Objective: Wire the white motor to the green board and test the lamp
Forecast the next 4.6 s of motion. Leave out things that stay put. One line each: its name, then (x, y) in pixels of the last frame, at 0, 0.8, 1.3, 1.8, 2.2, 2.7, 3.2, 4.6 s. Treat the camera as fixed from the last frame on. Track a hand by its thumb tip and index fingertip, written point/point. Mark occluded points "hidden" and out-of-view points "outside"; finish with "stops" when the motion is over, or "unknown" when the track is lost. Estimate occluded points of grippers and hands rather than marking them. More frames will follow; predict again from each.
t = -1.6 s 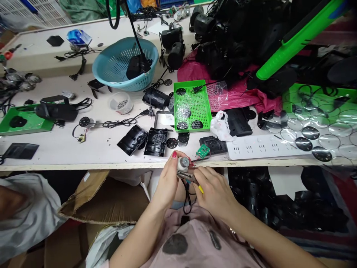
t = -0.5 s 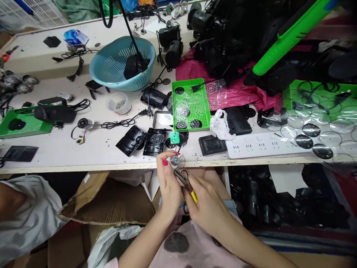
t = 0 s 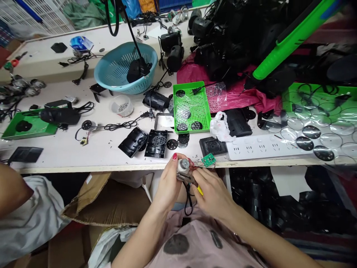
white motor with wired green board: (184, 165) (186, 165) (177, 160) (181, 162) (178, 162) (175, 162) (186, 162) (188, 160)
yellow-handled pliers: (192, 181) (192, 178) (188, 184) (190, 179) (188, 184) (188, 183) (196, 180) (203, 182)
left hand: (175, 154)/(186, 163) (179, 154)/(189, 164) (166, 159)/(178, 156) (172, 152)/(182, 159) (165, 159)/(177, 157) (161, 159)/(174, 156) (176, 150)/(188, 158) (194, 169)/(186, 153)
right hand: (195, 183)/(190, 182) (197, 182)/(192, 179) (187, 188)/(180, 184) (191, 181)/(187, 179) (188, 189)/(181, 182) (188, 185)/(184, 184) (200, 183)/(194, 179) (194, 186)/(196, 195)

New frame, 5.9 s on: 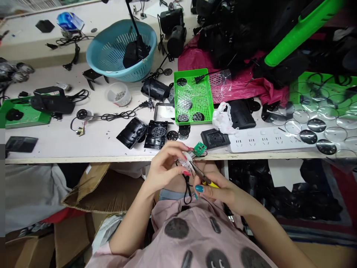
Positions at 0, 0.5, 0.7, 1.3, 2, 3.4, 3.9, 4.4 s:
white motor with wired green board: (187, 158) (182, 165) (183, 165) (180, 174) (180, 166) (180, 174) (178, 174) (179, 172)
yellow-handled pliers: (204, 178) (208, 185) (210, 186) (208, 191) (215, 180) (206, 190) (206, 193) (209, 188)
left hand: (189, 173)/(185, 159) (186, 182)/(179, 173) (187, 184)/(185, 178) (182, 181)/(180, 190) (184, 181)/(183, 180) (182, 181)/(182, 188) (181, 202)/(169, 187) (183, 181)/(183, 188)
right hand: (196, 189)/(197, 193) (199, 195)/(198, 196) (203, 196)/(199, 197) (209, 197)/(202, 198) (215, 191)/(203, 185) (202, 195)/(201, 176) (203, 197)/(194, 182) (210, 195)/(202, 176)

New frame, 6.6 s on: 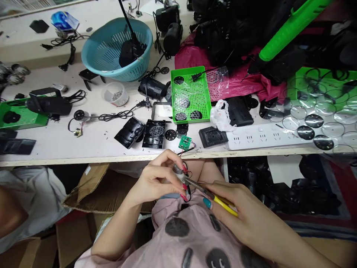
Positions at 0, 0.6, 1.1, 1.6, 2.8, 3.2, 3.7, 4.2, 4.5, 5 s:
white motor with wired green board: (178, 173) (177, 176) (179, 176) (176, 156) (169, 156) (171, 159) (173, 155) (163, 157) (166, 154) (173, 160)
yellow-handled pliers: (210, 194) (210, 194) (210, 197) (229, 176) (210, 166) (224, 163) (220, 179) (238, 107) (246, 107) (246, 107)
green electric screwdriver: (294, 26) (294, 26) (294, 26) (294, 26) (294, 26) (294, 26) (294, 26) (294, 26) (306, 16) (289, 166)
left hand: (187, 196)/(183, 191) (181, 207)/(170, 189) (189, 201)/(182, 193) (170, 149)/(176, 147) (158, 147)/(169, 148) (167, 153)/(172, 146) (166, 149)/(172, 145) (161, 152)/(160, 143) (165, 143)/(164, 141) (169, 147)/(174, 148)
right hand: (212, 201)/(197, 193) (209, 200)/(194, 188) (210, 200)/(204, 206) (231, 179)/(227, 175) (206, 165)/(205, 160) (219, 161)/(219, 158) (213, 184)/(208, 178) (233, 108)/(237, 98) (323, 3)/outside (309, 141)/(255, 135)

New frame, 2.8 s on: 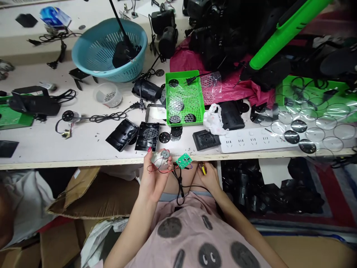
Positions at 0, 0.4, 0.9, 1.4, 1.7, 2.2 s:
yellow-handled pliers: (203, 169) (217, 166) (212, 183) (229, 112) (237, 112) (237, 112)
green electric screwdriver: (287, 32) (287, 32) (287, 32) (287, 32) (290, 30) (275, 171)
left hand: (151, 150)/(162, 151) (159, 157)/(164, 150) (158, 153)/(165, 149) (154, 155)/(153, 146) (158, 147)/(157, 145) (162, 150)/(167, 152)
right hand: (200, 168)/(199, 162) (212, 164)/(212, 160) (205, 187)/(200, 182) (225, 113)/(229, 103) (302, 21)/(306, 10) (285, 152)/(238, 146)

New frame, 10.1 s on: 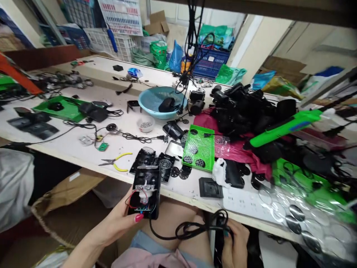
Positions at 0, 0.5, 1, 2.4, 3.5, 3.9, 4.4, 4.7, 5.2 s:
black lamp housing with power cord: (145, 191) (146, 202) (171, 204) (165, 233) stops
left hand: (139, 212)/(145, 188) (131, 196)/(146, 188) (162, 199)/(174, 186) (148, 226)/(168, 219) (148, 228)/(167, 217) (148, 229)/(167, 219) (149, 228)/(167, 217) (149, 229)/(167, 219) (149, 229)/(168, 220)
right hand: (228, 232)/(222, 224) (237, 218)/(234, 210) (243, 200)/(240, 195) (233, 201)/(235, 191) (234, 201)/(235, 194) stops

